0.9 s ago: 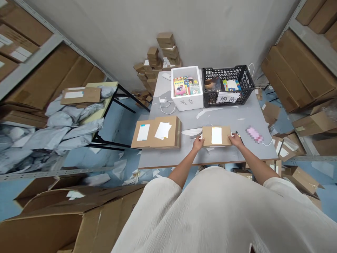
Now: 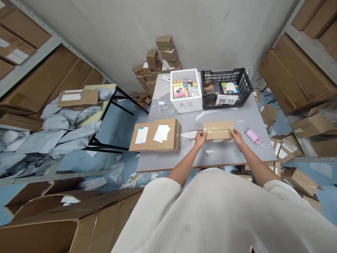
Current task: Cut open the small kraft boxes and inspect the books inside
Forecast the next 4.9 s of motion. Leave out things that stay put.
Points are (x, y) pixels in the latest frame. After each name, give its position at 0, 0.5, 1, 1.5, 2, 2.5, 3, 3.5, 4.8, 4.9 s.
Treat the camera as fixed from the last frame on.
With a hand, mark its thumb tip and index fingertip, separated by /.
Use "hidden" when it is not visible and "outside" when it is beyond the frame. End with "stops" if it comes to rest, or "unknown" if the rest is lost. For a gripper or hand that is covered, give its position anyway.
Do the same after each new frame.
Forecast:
small kraft box with white labels: (218, 131) (217, 134) (214, 134) (204, 131) (219, 129) (210, 128) (199, 130) (212, 134) stops
black and yellow utility knife: (237, 146) (237, 146) (237, 146) (237, 146) (237, 146) (237, 146) (237, 146) (237, 146) (249, 140) (249, 140)
left hand: (206, 131)/(202, 130) (206, 136)/(203, 134) (206, 135)/(205, 130) (206, 136)/(201, 127) (211, 134)/(209, 126) (212, 133)/(213, 126) (190, 134)/(186, 127) (202, 138)/(200, 133) (209, 145)/(210, 136) (209, 145)/(209, 136)
right hand: (230, 129)/(230, 129) (229, 134)/(228, 134) (228, 132)/(226, 132) (212, 132)/(218, 126) (223, 133)/(229, 125) (221, 128)/(219, 126) (210, 136)/(210, 132) (225, 138)/(222, 134) (237, 147)/(240, 143) (237, 147)/(239, 144)

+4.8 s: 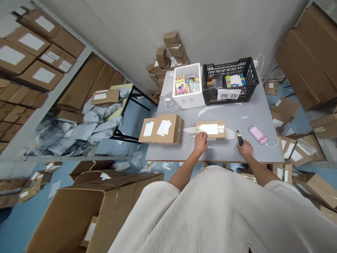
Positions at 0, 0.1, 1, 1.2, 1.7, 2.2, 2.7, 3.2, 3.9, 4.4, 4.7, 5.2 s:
black and yellow utility knife: (240, 139) (240, 139) (237, 130) (215, 125) (193, 132) (192, 131) (197, 131) (211, 129) (232, 128) (233, 129) (234, 129) (241, 134)
left hand: (207, 141)/(208, 133) (207, 142)/(208, 133) (205, 143)/(208, 133) (205, 143)/(209, 134) (205, 144)/(208, 134) (204, 145)/(208, 135) (205, 142)/(207, 133) (204, 143)/(206, 133) (211, 138)/(213, 131) (214, 139)/(216, 130) (214, 139)/(216, 130) (217, 140)/(219, 131)
right hand: (238, 145)/(242, 141) (238, 145)/(242, 142) (240, 131)/(241, 133) (226, 125)/(227, 123) (210, 129)/(209, 127) (210, 130)/(209, 128) (213, 128)/(213, 128) (224, 128)/(223, 128) (238, 130)/(237, 129) (235, 132)/(235, 134) (236, 132)/(237, 134) (237, 136)/(240, 138)

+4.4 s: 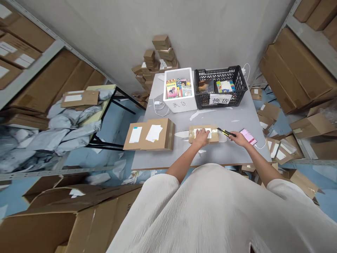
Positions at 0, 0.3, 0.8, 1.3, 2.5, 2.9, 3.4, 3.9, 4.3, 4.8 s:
small kraft box with white labels: (204, 134) (204, 134) (206, 135) (206, 135) (208, 135) (208, 135) (216, 130) (217, 128) (213, 130) (209, 134)
black and yellow utility knife: (227, 133) (228, 133) (232, 137) (232, 135) (228, 128) (213, 127) (225, 130) (231, 131) (230, 128) (230, 137)
left hand: (208, 143)/(209, 134) (208, 143)/(210, 134) (211, 144)/(212, 135) (210, 134)/(213, 125) (212, 136)/(212, 128) (204, 144)/(205, 138) (210, 133)/(210, 127) (226, 137)/(222, 125) (213, 142)/(220, 128) (217, 144)/(222, 135)
right hand: (228, 136)/(228, 137) (229, 135)/(230, 137) (230, 139)/(233, 141) (233, 137)/(232, 138) (228, 131)/(227, 127) (214, 129)/(213, 126) (225, 134)/(225, 132) (231, 135)/(232, 134) (230, 131)/(231, 131) (230, 135)/(230, 138)

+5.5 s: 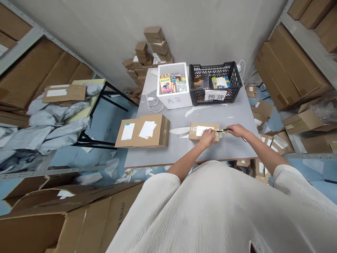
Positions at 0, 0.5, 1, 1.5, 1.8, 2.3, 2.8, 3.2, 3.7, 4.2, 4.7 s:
small kraft box with white labels: (204, 132) (204, 131) (204, 132) (205, 132) (205, 132) (205, 132) (205, 132) (206, 134) (211, 135) (211, 129) (215, 136)
black and yellow utility knife: (224, 131) (230, 140) (226, 135) (227, 139) (226, 138) (225, 136) (232, 132) (223, 133) (228, 126) (228, 133) (232, 125)
left hand: (212, 141)/(216, 133) (212, 141)/(216, 133) (210, 132)/(213, 123) (211, 133)/(214, 125) (212, 132)/(214, 124) (212, 132)/(215, 123) (212, 132)/(214, 126) (205, 140)/(202, 128) (205, 135)/(200, 128) (205, 140)/(197, 125) (203, 131)/(197, 124)
right hand: (227, 132)/(226, 132) (226, 140)/(230, 141) (229, 136)/(227, 137) (227, 141)/(224, 136) (227, 141)/(224, 136) (226, 139)/(224, 134) (232, 135)/(232, 130) (222, 136)/(222, 133) (226, 128)/(227, 127) (225, 134)/(227, 134) (229, 127)/(231, 127)

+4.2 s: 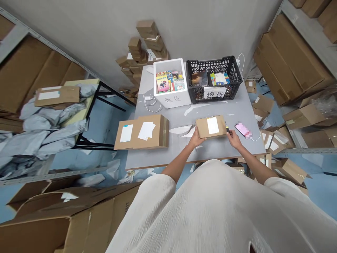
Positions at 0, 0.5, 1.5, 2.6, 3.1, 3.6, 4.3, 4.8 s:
small kraft box with white labels: (211, 127) (216, 134) (215, 132) (214, 132) (215, 132) (215, 132) (214, 132) (212, 133)
black and yellow utility knife: (229, 131) (233, 122) (212, 131) (215, 130) (229, 129) (239, 128) (238, 130) (233, 130)
left hand: (206, 138)/(197, 124) (204, 129)/(197, 123) (203, 134)/(202, 126) (203, 133)/(202, 126) (202, 133)/(202, 127) (202, 135)/(205, 127) (217, 142)/(218, 133) (214, 142)/(216, 133)
right hand: (226, 132)/(228, 132) (230, 125)/(232, 125) (213, 132)/(212, 133) (217, 131)/(218, 132) (230, 131)/(231, 131) (240, 130)/(242, 131) (238, 132)/(238, 132) (234, 133)/(236, 134)

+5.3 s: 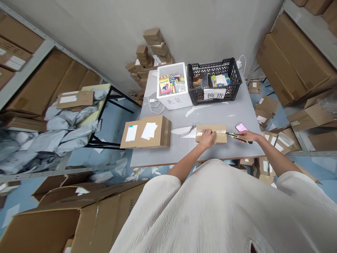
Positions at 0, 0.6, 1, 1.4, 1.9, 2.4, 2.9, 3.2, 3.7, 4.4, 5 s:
black and yellow utility knife: (237, 138) (238, 141) (235, 140) (238, 142) (236, 133) (235, 134) (237, 140) (239, 136) (232, 138) (234, 136) (221, 125)
left hand: (214, 143)/(216, 134) (214, 144)/(216, 135) (214, 143)/(216, 134) (214, 143)/(216, 134) (214, 143)/(217, 134) (214, 143)/(216, 134) (214, 143)/(216, 133) (214, 133)/(215, 127) (215, 133)/(218, 127) (216, 133)/(217, 126) (211, 142)/(210, 131)
right hand: (234, 137)/(238, 140) (235, 140)/(238, 143) (232, 139)/(236, 142) (235, 141)/(238, 144) (236, 135)/(238, 137) (234, 137)/(235, 137) (233, 140)/(237, 142) (238, 135)/(238, 136) (235, 142)/(232, 136) (236, 139)/(234, 134) (222, 129)/(222, 124)

